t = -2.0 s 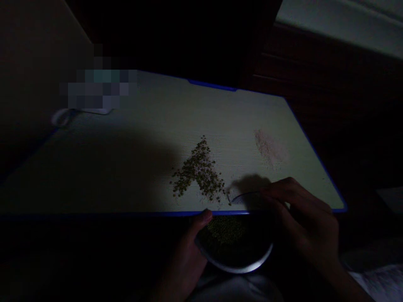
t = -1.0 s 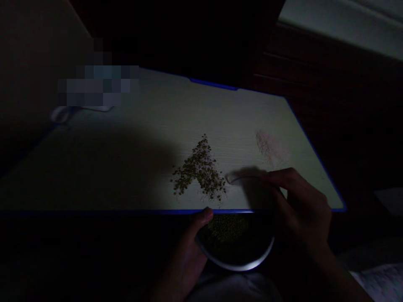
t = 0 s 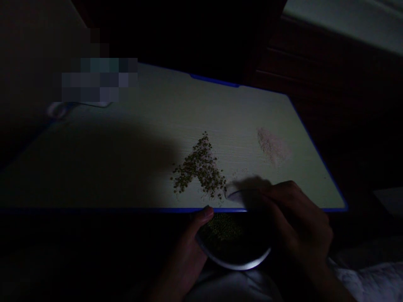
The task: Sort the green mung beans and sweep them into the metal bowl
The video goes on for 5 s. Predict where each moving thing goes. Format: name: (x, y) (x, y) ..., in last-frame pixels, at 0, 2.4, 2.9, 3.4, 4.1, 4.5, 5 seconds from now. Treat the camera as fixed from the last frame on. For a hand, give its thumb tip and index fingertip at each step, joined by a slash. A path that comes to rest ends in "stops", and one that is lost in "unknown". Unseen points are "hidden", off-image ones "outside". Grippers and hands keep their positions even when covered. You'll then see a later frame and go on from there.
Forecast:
clear plastic protractor: (247, 194) (231, 128) (216, 137) (242, 173) (253, 182) (256, 186) (254, 195)
metal bowl of mung beans: (234, 237) hidden hidden (235, 238) (241, 239) stops
right hand: (267, 202)/(259, 200) (236, 129)/(234, 121) (216, 132)/(212, 125) (239, 166)/(233, 168) (254, 178)/(246, 184) (256, 185)/(248, 191) (254, 192)/(246, 198)

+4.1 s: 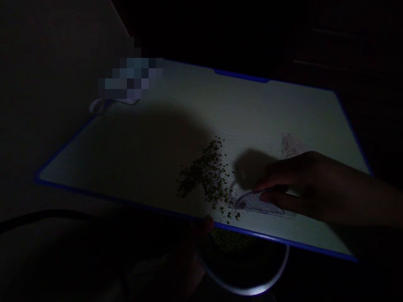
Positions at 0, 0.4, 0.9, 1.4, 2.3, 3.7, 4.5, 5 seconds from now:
clear plastic protractor: (264, 203) (268, 210) (263, 220) (265, 224) (264, 222) (254, 220) (254, 217) (255, 221)
left hand: (208, 218)/(212, 207) (211, 217)/(216, 202) (212, 217)/(222, 203) (210, 217)/(221, 206) (211, 220)/(221, 208) (210, 219)/(222, 207) (212, 219)/(223, 201) (213, 219)/(224, 207)
right hand: (267, 199)/(255, 203) (268, 208)/(257, 213) (264, 218)/(252, 221) (268, 220)/(256, 224) (268, 219)/(259, 224) (261, 222)/(250, 224) (262, 217)/(250, 220) (263, 225)/(252, 230)

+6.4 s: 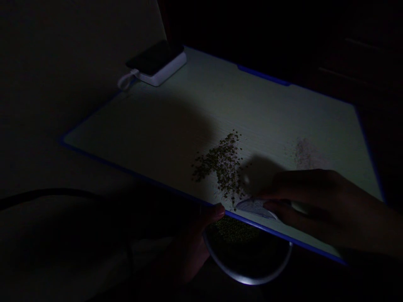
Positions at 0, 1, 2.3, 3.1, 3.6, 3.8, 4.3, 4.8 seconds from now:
clear plastic protractor: (262, 208) (273, 206) (272, 215) (273, 206) (271, 209) (273, 212) (279, 209) (278, 203)
left hand: (220, 208)/(231, 199) (220, 207)/(229, 199) (222, 208)/(230, 198) (221, 207)/(231, 195) (221, 208)/(226, 208) (221, 208)/(228, 204) (221, 208)/(230, 199) (221, 209)/(230, 196)
right hand: (271, 212)/(256, 211) (283, 209)/(276, 212) (283, 218)/(274, 222) (283, 213)/(274, 213) (284, 214)/(274, 216) (285, 217)/(272, 219) (286, 210)/(277, 214) (289, 205)/(282, 206)

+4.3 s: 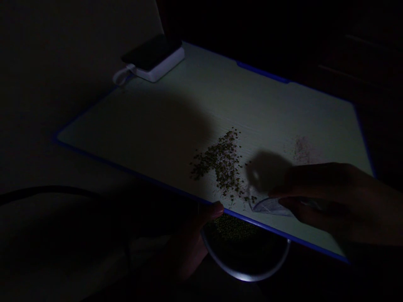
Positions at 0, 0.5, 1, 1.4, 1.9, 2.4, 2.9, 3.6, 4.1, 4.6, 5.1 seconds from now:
clear plastic protractor: (278, 206) (277, 200) (284, 209) (287, 216) (291, 218) (281, 203) (283, 198) (277, 210) (274, 205) (277, 213) (276, 199)
left hand: (220, 206)/(229, 197) (220, 207)/(229, 194) (219, 206)/(228, 196) (221, 207)/(228, 189) (219, 206)/(228, 193) (219, 206)/(230, 198) (220, 207)/(228, 199) (219, 206)/(230, 198) (221, 206)/(230, 191) (218, 207)/(228, 197) (218, 207)/(227, 201)
right hand: (286, 208)/(276, 211) (288, 202)/(281, 203) (294, 210)/(277, 211) (297, 214)/(281, 218) (297, 216)/(281, 218) (285, 201)/(270, 198) (289, 197)/(276, 195) (284, 209)/(272, 210) (283, 202)/(270, 202) (281, 211)/(270, 212) (280, 197)/(268, 193)

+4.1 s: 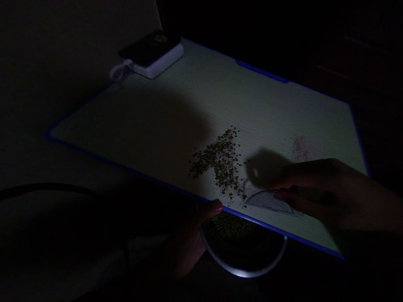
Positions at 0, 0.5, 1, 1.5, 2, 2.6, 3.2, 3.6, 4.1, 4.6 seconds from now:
clear plastic protractor: (272, 202) (275, 211) (274, 197) (273, 200) (279, 195) (276, 195) (272, 201) (267, 209) (265, 213) (275, 198)
left hand: (219, 203)/(228, 190) (216, 205)/(227, 195) (216, 205)/(225, 199) (217, 204)/(228, 191) (219, 204)/(227, 187) (219, 203)/(228, 185) (218, 204)/(227, 185) (218, 204)/(228, 196) (219, 204)/(229, 193) (218, 206)/(228, 189)
right hand: (280, 200)/(268, 200) (278, 209)/(268, 210) (277, 194)/(266, 191) (278, 198)/(266, 194) (284, 192)/(271, 188) (282, 192)/(269, 188) (277, 198)/(266, 197) (272, 205)/(260, 205) (272, 207)/(260, 208) (280, 193)/(269, 190)

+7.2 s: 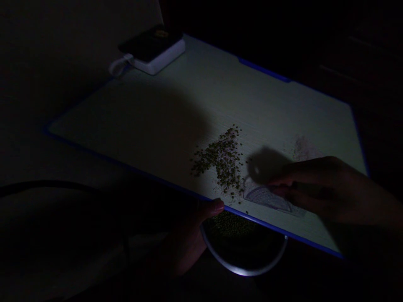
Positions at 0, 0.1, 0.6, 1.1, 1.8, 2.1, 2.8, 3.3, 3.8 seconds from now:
clear plastic protractor: (272, 199) (270, 202) (266, 200) (261, 204) (265, 211) (278, 192) (275, 199) (273, 203) (275, 194)
right hand: (278, 196)/(267, 194) (277, 197)/(265, 195) (274, 197)/(264, 195) (269, 201)/(256, 199) (271, 207)/(258, 206) (282, 187)/(270, 183) (281, 194)/(271, 191) (279, 201)/(268, 198) (278, 190)/(267, 185)

